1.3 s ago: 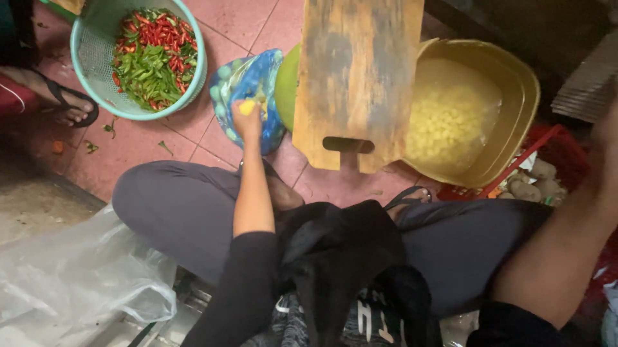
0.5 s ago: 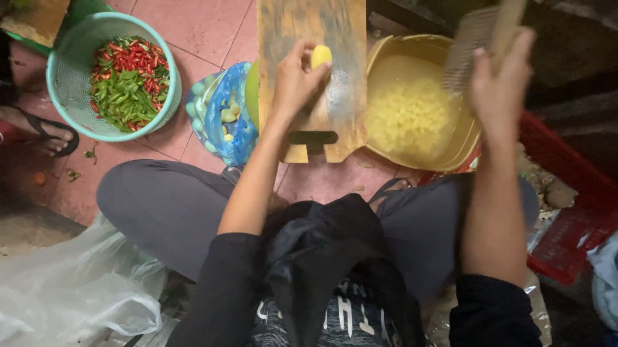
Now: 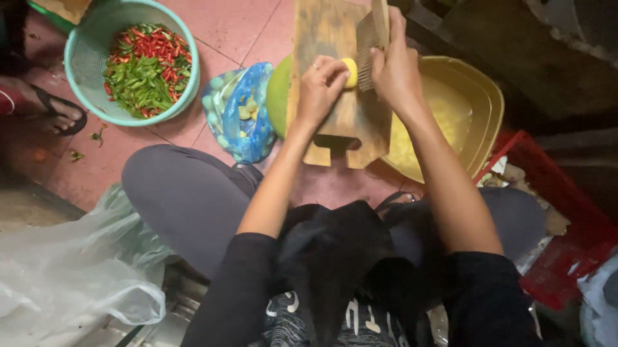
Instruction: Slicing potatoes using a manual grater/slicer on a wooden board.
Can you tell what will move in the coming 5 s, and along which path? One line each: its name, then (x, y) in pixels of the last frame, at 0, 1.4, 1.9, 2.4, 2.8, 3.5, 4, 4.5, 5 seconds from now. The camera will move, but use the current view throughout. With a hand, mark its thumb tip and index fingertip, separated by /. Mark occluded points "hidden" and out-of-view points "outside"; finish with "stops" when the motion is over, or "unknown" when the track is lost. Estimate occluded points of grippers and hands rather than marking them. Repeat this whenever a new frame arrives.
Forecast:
crinkle cutter with wooden handle: (372, 43) hidden hidden hidden (372, 43) (472, 33) (373, 48) (347, 48) (369, 61)
peeled yellow potato: (348, 72) hidden (339, 80) (340, 68) (340, 58) (369, 59) (349, 87) (349, 91) (345, 88)
right hand: (376, 48)/(396, 4) (351, 52)/(354, 32) (347, 51)/(348, 39) (345, 45)/(355, 14) (376, 39)/(383, 11) (476, 35)/(485, 11) (380, 56)/(391, 31) (355, 67)/(361, 45) (375, 59)/(384, 39)

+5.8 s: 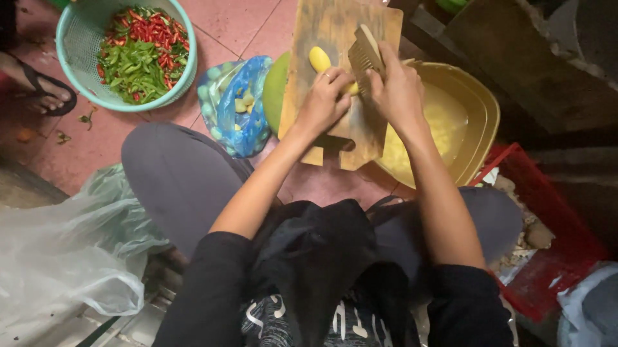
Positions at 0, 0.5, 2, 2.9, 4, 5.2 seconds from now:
crinkle cutter with wooden handle: (366, 58) (371, 72) (385, 73) (336, 33) (392, 69) (369, 60)
peeled potato half: (320, 60) (320, 60) (332, 66) hidden (351, 79) (349, 76)
left hand: (347, 95)/(351, 79) (344, 89)/(346, 78) (331, 76)/(326, 56) (331, 71)/(331, 67) (347, 95)/(349, 68) (342, 81)/(342, 75)
right hand: (371, 71)/(380, 41) (373, 69)/(385, 50) (390, 75)/(406, 58) (340, 60)/(349, 42) (397, 74)/(412, 60) (371, 70)/(384, 55)

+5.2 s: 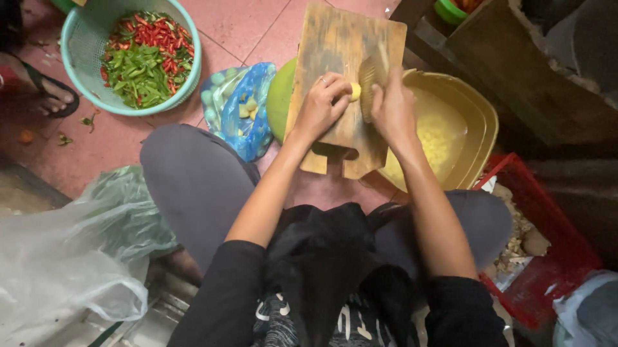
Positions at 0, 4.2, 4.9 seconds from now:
crinkle cutter with wooden handle: (374, 77) hidden (580, 103)
left hand: (347, 96)/(347, 91) (265, 111)/(261, 108) (270, 52)/(293, 47)

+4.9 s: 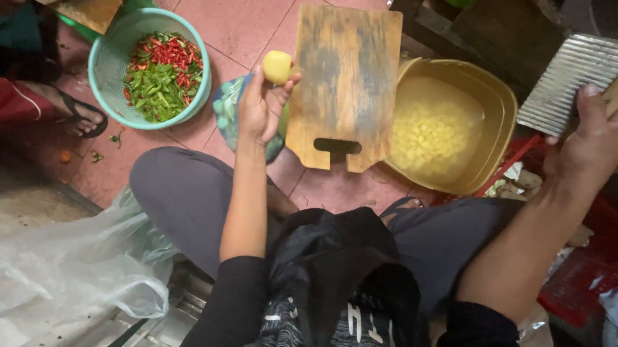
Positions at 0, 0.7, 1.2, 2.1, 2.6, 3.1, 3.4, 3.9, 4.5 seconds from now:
crinkle cutter with wooden handle: (574, 85) (528, 79) (374, 55) (361, 41) (351, 39) (353, 51) (370, 58) (355, 42) (403, 47)
peeled yellow potato: (277, 67) (340, 71) (336, 77) (345, 79) (345, 78) (345, 81) (346, 83) stops
left hand: (256, 68)/(278, 61) (342, 76)/(335, 59) (338, 79)/(329, 71) (341, 82)/(339, 79) (340, 82)/(339, 79) (345, 93)/(342, 74) (349, 93)/(345, 75) (347, 85)/(347, 78) (355, 98)/(351, 73)
right hand: (583, 95)/(584, 87) (527, 85)/(541, 73) (378, 57)/(393, 41) (365, 51)/(377, 37) (357, 53)/(366, 40) (358, 61)/(368, 47) (374, 58)/(387, 43) (358, 58)/(368, 44) (409, 41)/(422, 24)

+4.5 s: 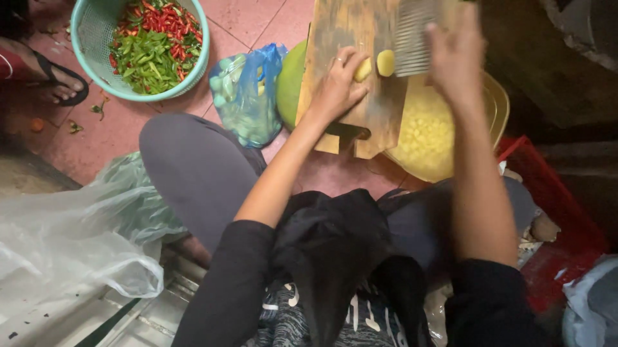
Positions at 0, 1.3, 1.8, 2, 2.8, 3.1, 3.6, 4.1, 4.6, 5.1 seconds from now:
crinkle cutter with wooden handle: (423, 35) (382, 57) (364, 51) (366, 65) (393, 65) (380, 62) (370, 59) (572, 77) (594, 106) (427, 53)
peeled yellow potato: (362, 69) (362, 77) (361, 83) (355, 80) (363, 79) (364, 82) (357, 80) hidden hidden hidden
peeled potato half: (385, 63) (385, 63) (385, 63) (385, 63) (385, 63) (385, 63) (385, 63) (385, 63) (429, 59) (469, 56)
left hand: (365, 84)/(365, 58) (357, 85)/(357, 71) (355, 85)/(356, 74) (339, 76)/(343, 64) (360, 90)/(361, 69) (362, 85)/(365, 74) (358, 91)/(358, 69) (453, 105)/(462, 78) (374, 45)/(376, 30) (372, 86)/(362, 55)
right hand: (430, 28)/(445, 12) (389, 66)/(401, 50) (370, 70)/(377, 58) (372, 72)/(381, 59) (397, 73)/(412, 55) (384, 75)/(396, 63) (374, 81)/(384, 69) (583, 76)/(599, 62) outside (431, 60)/(449, 48)

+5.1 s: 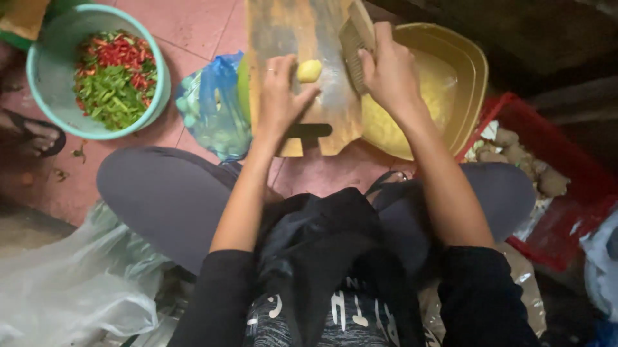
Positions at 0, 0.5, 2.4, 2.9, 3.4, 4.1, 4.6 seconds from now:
crinkle cutter with wooden handle: (357, 43) (333, 54) hidden hidden hidden (412, 35) (416, 31)
small round peeled potato: hidden hidden hidden hidden (209, 71) (312, 60) (310, 61)
left hand: (315, 87)/(296, 60) (314, 81)/(310, 60) (224, 73)/(223, 76) (238, 114)/(236, 107) (196, 69)/(210, 63) (315, 68)/(294, 29) (203, 54)/(220, 45)
right hand: (363, 50)/(378, 35) (340, 72)/(348, 54) unknown

